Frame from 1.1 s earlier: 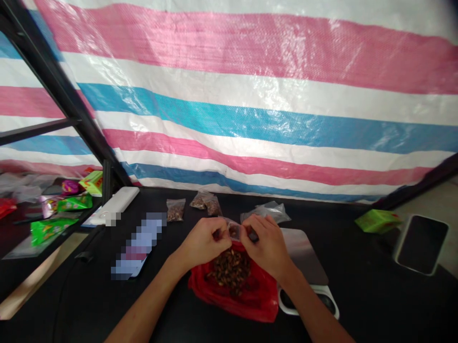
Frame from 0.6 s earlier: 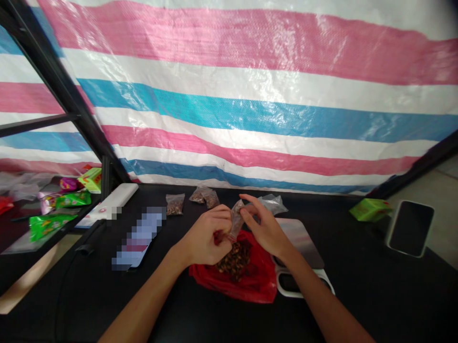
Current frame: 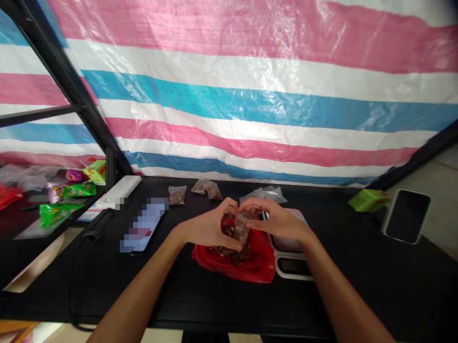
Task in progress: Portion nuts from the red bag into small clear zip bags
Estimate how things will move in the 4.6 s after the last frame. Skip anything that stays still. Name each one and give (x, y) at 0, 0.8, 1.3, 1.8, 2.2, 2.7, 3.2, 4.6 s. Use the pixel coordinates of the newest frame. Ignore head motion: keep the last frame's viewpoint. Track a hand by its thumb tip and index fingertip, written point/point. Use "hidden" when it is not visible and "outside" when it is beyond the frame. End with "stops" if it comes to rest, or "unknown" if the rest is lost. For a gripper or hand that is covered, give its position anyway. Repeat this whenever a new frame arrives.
red plastic bag of nuts: (234, 255) (234, 255) (234, 255) (236, 248) (235, 251) (230, 247) (226, 249) (226, 249)
small clear zip bag: (241, 226) (240, 227) (238, 211) (240, 208) (237, 234) (224, 225) (243, 205) (246, 201)
small clear zip bag: (213, 191) (213, 191) (213, 191) (213, 191) (213, 191) (213, 191) (213, 191) (226, 188)
left hand: (241, 249)/(241, 217) (242, 240)/(244, 228) (227, 205)/(226, 207) (209, 220)/(207, 223) (204, 223)/(202, 219) (203, 234)/(208, 224) (212, 190)/(211, 190) (219, 194)/(225, 192)
right hand: (244, 223)/(239, 213) (248, 226)/(245, 217) (250, 208)/(253, 208) (252, 199)/(253, 196) (249, 224)/(248, 222) (245, 215)/(241, 218) (259, 197)/(257, 198) (270, 194)/(265, 187)

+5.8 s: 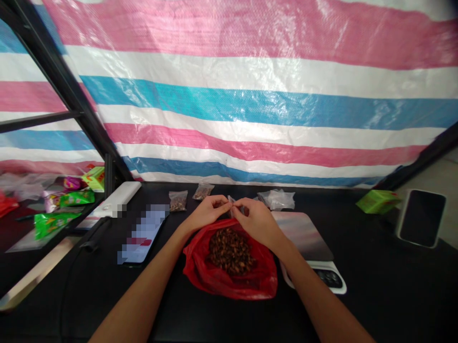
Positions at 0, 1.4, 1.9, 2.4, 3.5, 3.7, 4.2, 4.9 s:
small clear zip bag: (231, 205) (229, 201) (237, 207) (234, 227) stops
left hand: (234, 205)/(231, 211) (227, 209)/(223, 209) (234, 225)/(231, 220) (227, 219)/(226, 210) (228, 243)/(243, 222) (228, 240)/(243, 219) (229, 247)/(243, 229) (232, 241)/(241, 225)
right hand: (235, 208)/(229, 211) (237, 201)/(237, 200) (238, 197)/(237, 197) (240, 224)/(235, 209) (242, 229)/(238, 213) (241, 221)/(240, 209) (240, 228)/(232, 205) (241, 219)/(237, 213)

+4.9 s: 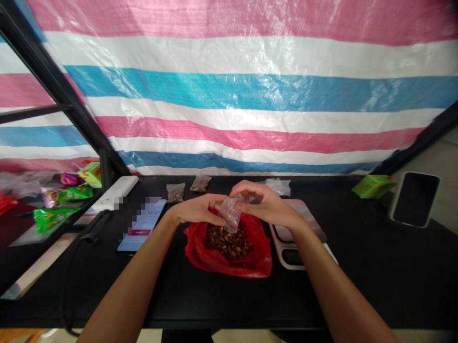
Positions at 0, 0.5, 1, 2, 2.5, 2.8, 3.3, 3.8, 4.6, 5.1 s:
small clear zip bag: (230, 213) (248, 177) (256, 189) stops
small clear zip bag: (201, 183) (203, 180) (221, 179) (231, 200) (228, 200) (226, 193) (233, 211) (230, 215) (232, 215) (229, 212)
left hand: (228, 226)/(237, 212) (211, 181)/(208, 175) (214, 188)/(217, 177) (233, 195)/(229, 204) (229, 200)/(227, 204) (222, 195)/(221, 196) (216, 195)/(221, 206) (223, 229)/(237, 211) (228, 230)/(240, 219) (228, 228)/(236, 221)
right hand: (235, 205)/(232, 199) (260, 171)/(259, 174) (268, 173)/(268, 160) (232, 194)/(230, 203) (233, 196)/(232, 203) (236, 186)/(235, 185) (237, 191)/(232, 190) (227, 207)/(226, 194) (233, 198)/(231, 189) (236, 196)/(231, 183)

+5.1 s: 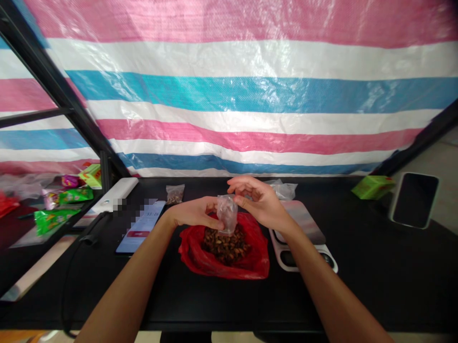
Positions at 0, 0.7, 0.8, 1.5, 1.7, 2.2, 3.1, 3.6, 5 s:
small clear zip bag: (227, 214) (221, 221) (222, 221) (218, 217) (219, 218) (218, 214) (255, 184) (237, 183) (237, 183)
small clear zip bag: (175, 194) (175, 194) (175, 194) (175, 194) (175, 194) (175, 194) (207, 191) (208, 190) (224, 194)
left hand: (226, 231)/(234, 223) (223, 235)/(233, 231) (223, 236)/(232, 233) (223, 225)/(235, 223) (222, 228)/(237, 224) (225, 217)/(235, 214) (203, 193)/(209, 193) (209, 190)/(215, 192) (221, 186)/(218, 184)
right hand: (233, 198)/(229, 185) (232, 206)/(227, 184) (233, 204)/(229, 182) (234, 200)/(223, 187) (234, 201)/(224, 188) (231, 197)/(224, 187) (274, 173)/(273, 170) (260, 182)/(264, 189) (234, 196)/(232, 197)

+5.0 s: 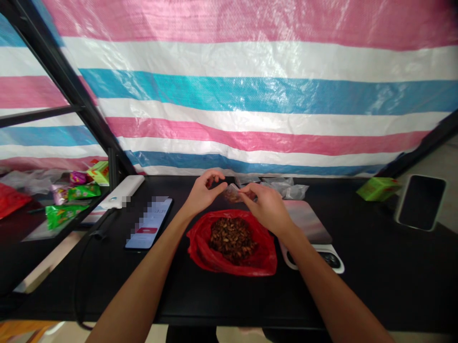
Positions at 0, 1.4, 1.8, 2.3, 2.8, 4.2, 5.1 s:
small clear zip bag: (233, 192) (234, 201) (235, 196) (239, 207) (237, 210) (243, 190) (247, 181)
left hand: (229, 185)/(225, 183) (235, 197)/(232, 203) (228, 196)/(225, 200) (235, 197)/(231, 205) (238, 226)/(241, 209) (236, 194)/(235, 193) (211, 177)/(210, 183)
right hand: (241, 194)/(239, 196) (238, 199)/(235, 205) (244, 191)/(246, 196) (241, 191)/(234, 189) (238, 205)/(234, 189) (257, 182)/(252, 179) (265, 200)/(252, 189)

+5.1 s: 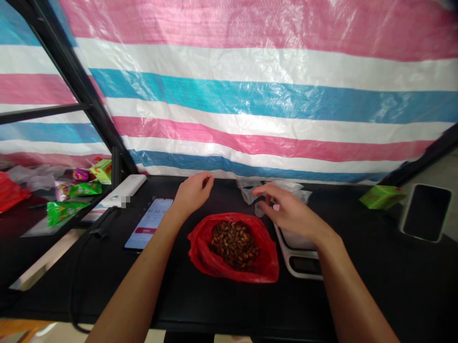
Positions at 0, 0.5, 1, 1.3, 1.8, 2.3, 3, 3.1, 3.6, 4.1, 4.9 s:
red plastic bag of nuts: (234, 248) (234, 248) (228, 235) (222, 232) (219, 233) (219, 233) (219, 233) (219, 233) (219, 233) (219, 233) (224, 233)
small clear zip bag: (249, 196) (249, 196) (249, 196) (249, 196) (249, 196) (249, 196) (218, 189) (214, 187) (199, 190) (195, 200) (212, 200)
small clear plastic cup: (259, 210) (259, 210) (260, 208) (260, 207) (261, 206) (251, 201) (235, 194) (229, 192) (229, 207) (241, 222) (235, 216)
left hand: (214, 179)/(213, 186) (214, 208)/(211, 209) (204, 220)/(204, 208) (198, 221)/(190, 203) (237, 211)/(246, 209) (219, 191)/(221, 192) (225, 184)/(223, 172) (225, 185)/(218, 172) (212, 174)/(205, 183) (212, 182)/(206, 193) (222, 209)/(216, 203)
right hand: (268, 205)/(256, 193) (273, 238)/(254, 215) (261, 212)/(252, 205) (263, 206)/(257, 203) (266, 208)/(256, 194) (286, 185)/(281, 178) (224, 191)/(219, 189) (221, 190)/(216, 187) (237, 216)/(227, 196) (251, 224)/(238, 222) (240, 221)/(229, 212)

